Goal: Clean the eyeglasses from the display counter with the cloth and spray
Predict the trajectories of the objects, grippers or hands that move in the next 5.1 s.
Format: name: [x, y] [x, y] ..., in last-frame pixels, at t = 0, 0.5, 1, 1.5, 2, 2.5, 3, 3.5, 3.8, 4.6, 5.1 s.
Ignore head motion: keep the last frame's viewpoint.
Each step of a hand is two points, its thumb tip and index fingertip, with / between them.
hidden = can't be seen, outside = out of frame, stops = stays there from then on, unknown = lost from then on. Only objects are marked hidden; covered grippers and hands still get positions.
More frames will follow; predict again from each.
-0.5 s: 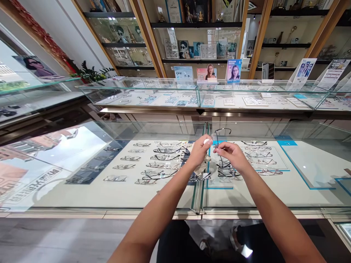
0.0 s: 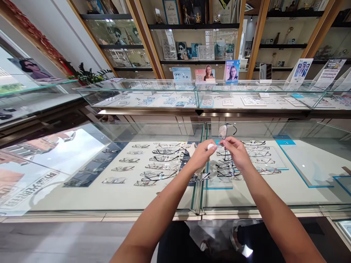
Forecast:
beige cleaning cloth: [200, 164] [200, 164] [200, 164] [200, 164] [201, 160] [205, 150] [222, 153] [222, 158] [221, 158] [219, 160] [218, 162]
small white spray bottle: [211, 147] [179, 131] [180, 135] stops
left hand: [216, 143]/[212, 150] [183, 132]/[182, 131] [182, 139]/[182, 135] [184, 130]/[183, 130] [199, 150]/[198, 149] [200, 131]/[191, 137] [220, 150]/[218, 151] [222, 151]/[215, 146] [224, 156]/[220, 155] [216, 145]/[221, 141] [221, 149]/[220, 147]

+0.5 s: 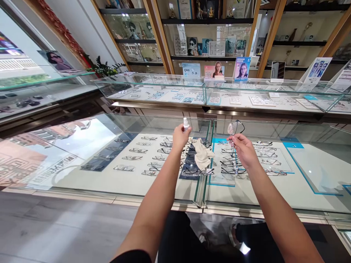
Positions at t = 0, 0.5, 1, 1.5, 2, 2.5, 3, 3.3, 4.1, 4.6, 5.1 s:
beige cleaning cloth: [202, 155] [202, 155] [202, 155] [206, 156] [207, 145] [224, 150] [223, 154] [224, 155] [221, 157] [221, 159] [221, 156]
left hand: [190, 128]/[189, 126] [189, 134]/[188, 131] [191, 125]/[190, 125] [204, 146]/[204, 145] [207, 127]/[198, 132] [226, 148]/[223, 148] [227, 148]/[221, 144] [229, 153]/[225, 153] [222, 141]/[227, 139] [227, 146]/[225, 144] [224, 143]/[228, 139]
right hand: [231, 136]/[231, 140] [230, 136]/[231, 140] [231, 135]/[232, 139] [232, 135]/[233, 139] [234, 135]/[233, 138] [232, 134]/[232, 137] [229, 137]/[228, 140] [229, 138]/[228, 142] [228, 138]/[227, 141] [226, 140]/[224, 143] [228, 138]/[226, 141]

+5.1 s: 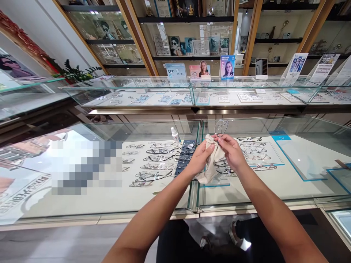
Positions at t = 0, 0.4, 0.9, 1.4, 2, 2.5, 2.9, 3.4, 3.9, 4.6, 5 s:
dark-framed eyeglasses: [220, 131] [217, 133] [218, 133] [219, 132] [220, 134] [217, 134] [219, 135] [218, 133] [219, 135] [213, 138] [210, 137]
beige cleaning cloth: [211, 158] [208, 159] [210, 162] [214, 158] [216, 159] [212, 163] [215, 159] [214, 161] [211, 152] [207, 151] [206, 154]
left hand: [215, 144]/[219, 139] [217, 146]/[216, 140] [216, 144]/[219, 145] [222, 152]/[219, 146] [220, 148]/[220, 150] [218, 146]/[218, 147] [219, 147]/[221, 148] [216, 144]/[217, 150] [204, 134]/[213, 139] [208, 138]/[210, 142] [212, 142]/[208, 143]
right hand: [217, 138]/[216, 141] [215, 140]/[214, 144] [216, 140]/[216, 144] [217, 139]/[217, 142] [220, 139]/[219, 142] [215, 141]/[215, 146] [218, 138]/[217, 142] [216, 141]/[214, 145] [219, 137]/[218, 140] [212, 144]/[213, 151] [209, 149]/[210, 153]

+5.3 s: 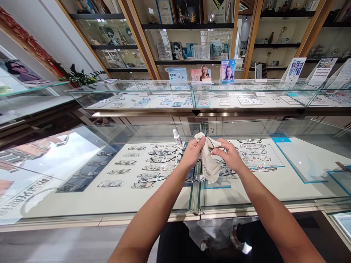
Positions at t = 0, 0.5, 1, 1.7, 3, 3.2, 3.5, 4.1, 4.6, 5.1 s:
dark-framed eyeglasses: [211, 140] [210, 141] [213, 142] [212, 142] [222, 98] [219, 103] [214, 112] [211, 105] [208, 100] [213, 94]
beige cleaning cloth: [209, 157] [207, 156] [209, 155] [211, 156] [181, 123] [182, 125] [184, 119] [174, 120] [170, 118] [177, 117]
left hand: [206, 137]/[210, 146] [215, 144]/[210, 145] [213, 143]/[212, 145] [212, 141]/[211, 143] [186, 117]/[181, 127] [185, 117]/[187, 116] [219, 126]/[200, 93] [205, 113]/[177, 94] [201, 109]/[175, 94] [198, 106]/[183, 86]
right hand: [212, 150]/[212, 155] [211, 151]/[211, 156] [214, 148]/[216, 153] [213, 148]/[215, 154] [233, 107]/[232, 121] [230, 109]/[231, 123] [227, 115]/[232, 129] [227, 116]/[238, 97] [231, 110]/[243, 94] [236, 105]/[244, 90]

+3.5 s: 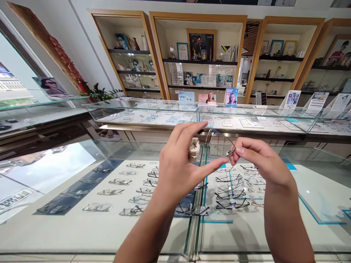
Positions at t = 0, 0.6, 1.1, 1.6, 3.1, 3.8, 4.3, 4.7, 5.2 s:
dark-framed eyeglasses: [222, 142] [219, 136] [217, 132] [222, 126] [216, 128] [216, 127] [221, 126] stops
beige cleaning cloth: [193, 148] [183, 148] [180, 147] [186, 146] [181, 148] stops
left hand: [226, 156]/[210, 125] [213, 142]/[189, 125] [209, 138]/[187, 124] [207, 136]/[196, 118] [206, 136]/[192, 118] [205, 136]/[191, 116] [206, 136]/[195, 116] [208, 136]/[195, 120] [208, 136]/[194, 123]
right hand: [234, 146]/[239, 160] [234, 147]/[245, 130] [239, 142]/[250, 128] [243, 137]/[251, 124] [238, 138]/[242, 127] [237, 138]/[242, 128] [240, 138]/[249, 126] [243, 138]/[253, 124] [242, 137]/[251, 123]

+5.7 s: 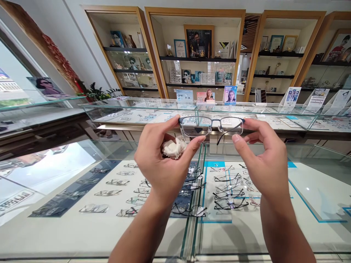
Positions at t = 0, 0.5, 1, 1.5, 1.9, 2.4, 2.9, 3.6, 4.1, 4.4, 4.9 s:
dark-framed eyeglasses: [212, 126] [217, 124] [219, 125] [213, 127] [213, 128] [211, 120] [206, 119] [206, 120] [207, 124] [209, 125] [210, 125]
beige cleaning cloth: [173, 148] [177, 143] [185, 143] [178, 145] [179, 149] [180, 141] [179, 140] [179, 140] [174, 146] stops
left hand: [200, 136]/[183, 116] [202, 132]/[188, 118] [205, 131]/[192, 119] [206, 133]/[184, 122] [210, 140]/[185, 120] [200, 128]/[181, 110] [196, 126]/[176, 107] [198, 126]/[176, 106] [202, 131]/[173, 113] [203, 133]/[174, 113] [200, 133]/[176, 114]
right hand: [235, 135]/[240, 122] [238, 135]/[247, 121] [238, 136]/[249, 117] [234, 133]/[241, 125] [234, 130]/[237, 123] [238, 138]/[243, 116] [233, 142]/[236, 113] [234, 141]/[239, 114] [243, 129]/[240, 117] [249, 126]/[241, 118] [250, 127]/[243, 124]

